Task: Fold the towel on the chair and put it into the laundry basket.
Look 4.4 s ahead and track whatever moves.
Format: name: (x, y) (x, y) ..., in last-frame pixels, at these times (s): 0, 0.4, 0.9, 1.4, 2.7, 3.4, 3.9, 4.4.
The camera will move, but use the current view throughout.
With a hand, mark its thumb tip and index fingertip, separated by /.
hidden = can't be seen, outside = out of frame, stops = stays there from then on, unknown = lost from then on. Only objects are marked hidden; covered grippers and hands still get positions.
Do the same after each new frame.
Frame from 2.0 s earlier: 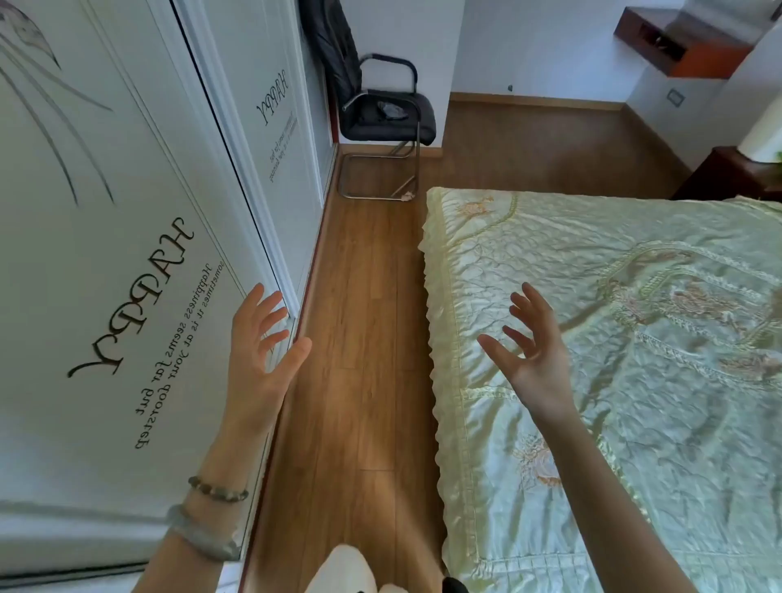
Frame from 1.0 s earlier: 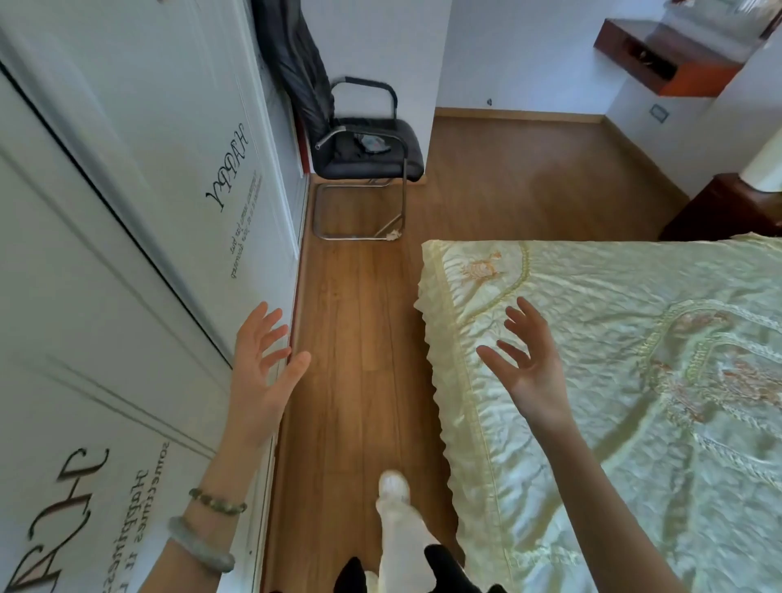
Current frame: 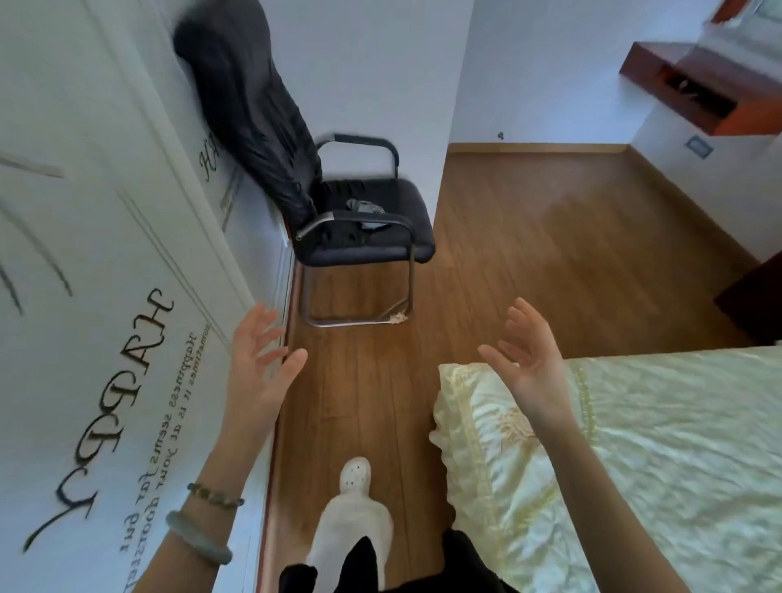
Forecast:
left hand: (305, 350)/(268, 301) (333, 218)/(316, 181) (374, 157)/(359, 135) (400, 128)/(384, 111) (397, 104)/(373, 104) (388, 176)/(373, 181) (368, 220)/(361, 224) (369, 222)/(366, 226)
right hand: (480, 347)/(514, 297) (456, 226)/(489, 197) (468, 162)/(493, 141) (471, 116)/(484, 98) (414, 98)/(402, 86) (384, 151)/(371, 149) (356, 192)/(350, 194) (355, 199)/(355, 200)

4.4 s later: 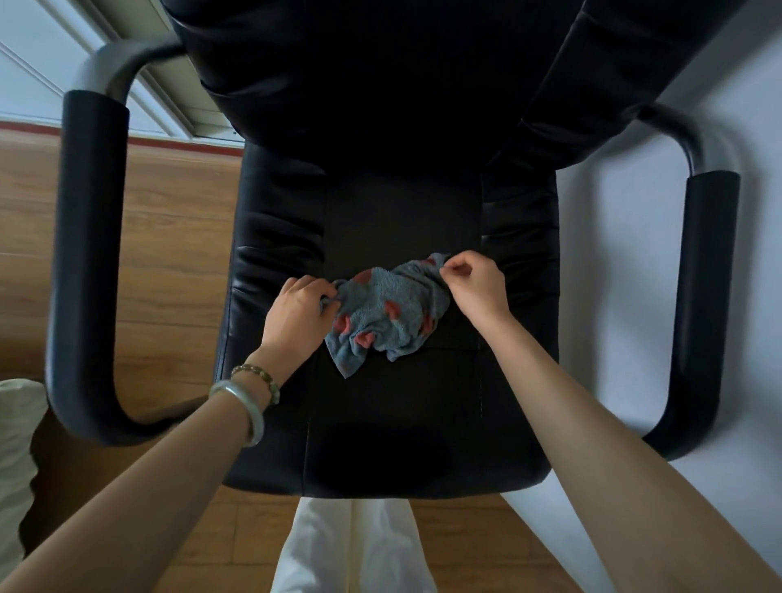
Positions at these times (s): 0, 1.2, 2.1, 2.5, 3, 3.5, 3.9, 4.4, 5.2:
gray towel with red polka dots: (386, 311) (365, 350) (368, 345) (365, 349) hidden hidden hidden (477, 434) (387, 387)
left hand: (333, 302)/(331, 293) (281, 448)/(287, 435) (312, 389)/(315, 379) (261, 384)/(270, 373) unknown
right hand: (443, 270)/(441, 269) (466, 417)/(477, 424) (459, 405)/(454, 394) (463, 407)/(461, 375) unknown

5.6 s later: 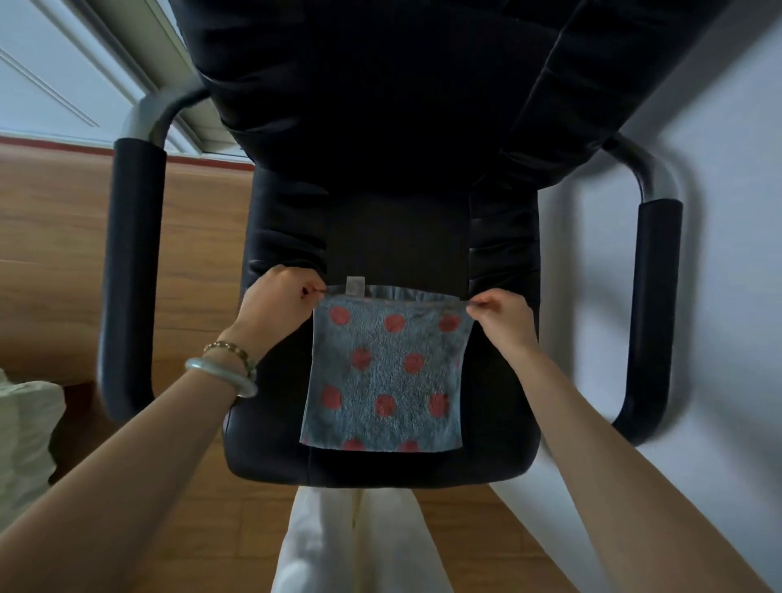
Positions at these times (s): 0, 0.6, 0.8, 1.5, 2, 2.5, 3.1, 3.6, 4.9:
gray towel with red polka dots: (386, 367) (386, 363) (387, 363) (385, 363) (390, 335) (389, 320) (389, 320) (386, 319) (347, 321)
left hand: (315, 288)/(322, 284) (321, 303)/(314, 276) (326, 411)/(328, 400) (293, 452)/(301, 433) (311, 336)/(314, 328) (319, 281)/(310, 272) (358, 359)/(356, 308) (434, 379)/(455, 359) (316, 349)/(312, 344)
right hand: (470, 306)/(468, 303) (458, 303)/(466, 285) (450, 376)/(451, 364) (460, 462)/(454, 448) (472, 342)/(472, 333) (464, 290)/(472, 284) (445, 316)/(451, 289) (449, 303)/(452, 291) (321, 288)/(331, 273)

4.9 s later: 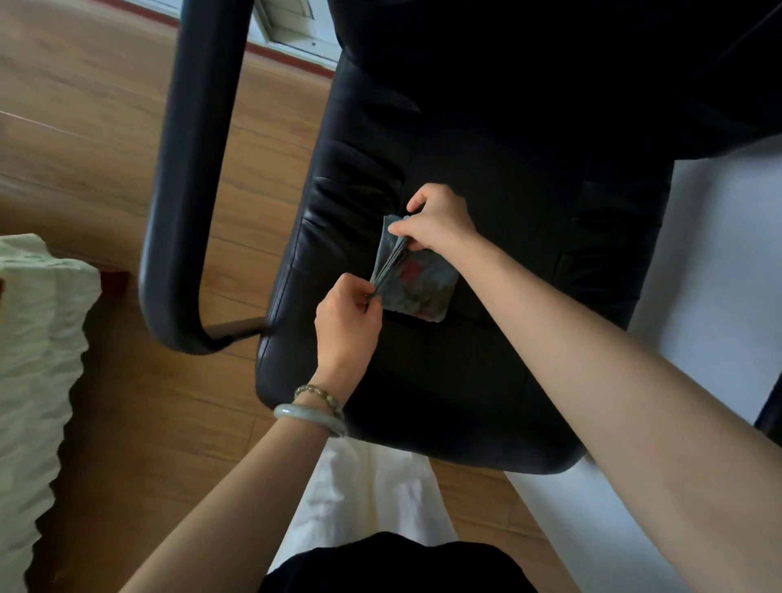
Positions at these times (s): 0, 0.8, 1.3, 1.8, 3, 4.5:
gray towel with red polka dots: (414, 271) (419, 269) (418, 269) (435, 274) hidden hidden
left hand: (375, 295)/(371, 289) (386, 294)/(382, 258) (392, 278)/(365, 256) (401, 287)/(406, 270) unknown
right hand: (392, 227)/(406, 211) (481, 255)/(470, 238) (451, 257)/(457, 256) (472, 256)/(480, 254) unknown

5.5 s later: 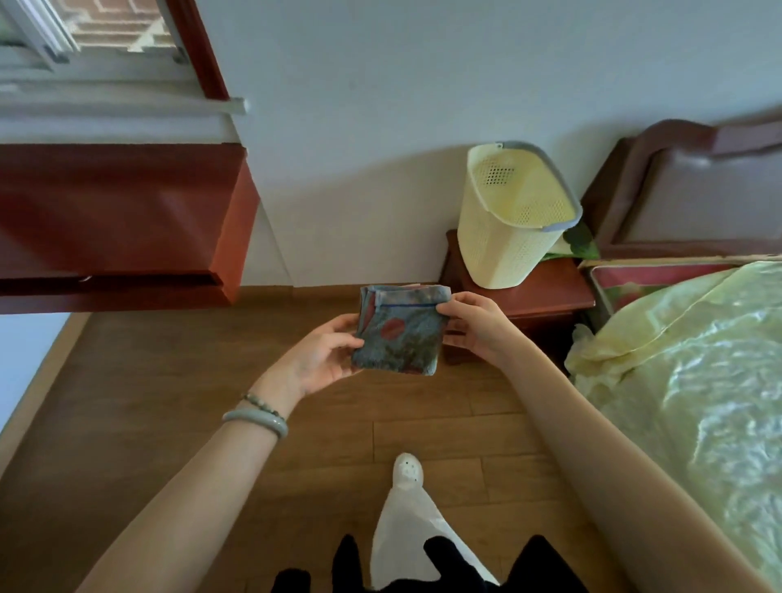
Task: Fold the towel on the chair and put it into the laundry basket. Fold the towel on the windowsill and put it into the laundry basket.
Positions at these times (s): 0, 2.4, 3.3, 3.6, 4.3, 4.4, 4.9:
gray towel with red polka dots: (400, 328) (489, 241) stops
left hand: (362, 345)/(373, 321) (492, 212)/(488, 220) (491, 210)/(492, 213) (517, 189)/(522, 188) (548, 108)/(581, 84) (555, 99)/(592, 74) (580, 98)/(646, 80)
right hand: (436, 309)/(441, 306) (511, 230)/(512, 237) (508, 236)/(511, 242) (519, 197)/(526, 202) (562, 116)/(603, 105) (571, 107)/(616, 90) (579, 128)/(648, 119)

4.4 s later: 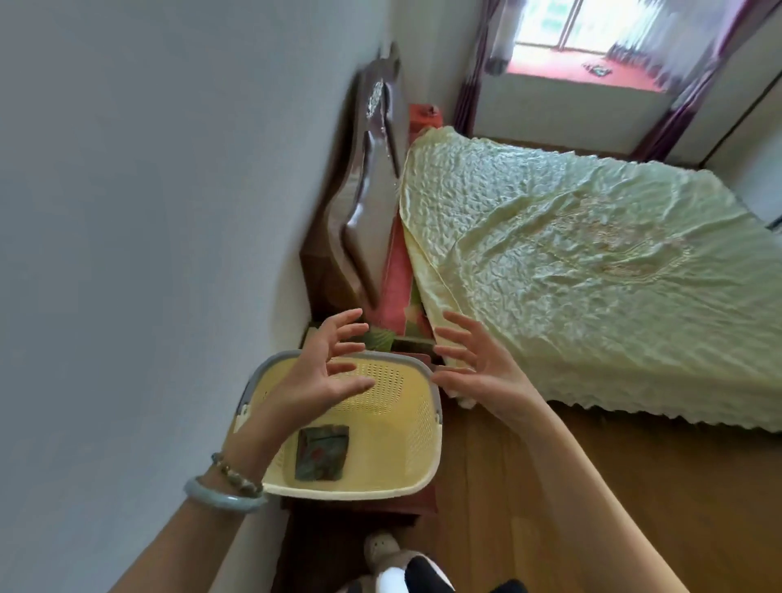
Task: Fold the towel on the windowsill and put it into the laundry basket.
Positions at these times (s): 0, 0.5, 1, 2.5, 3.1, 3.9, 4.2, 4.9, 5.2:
left hand: (377, 381)/(364, 311) (589, 442)/(608, 346) outside outside outside outside outside outside outside
right hand: (429, 379)/(440, 314) (691, 495)/(762, 421) outside outside outside outside outside outside outside

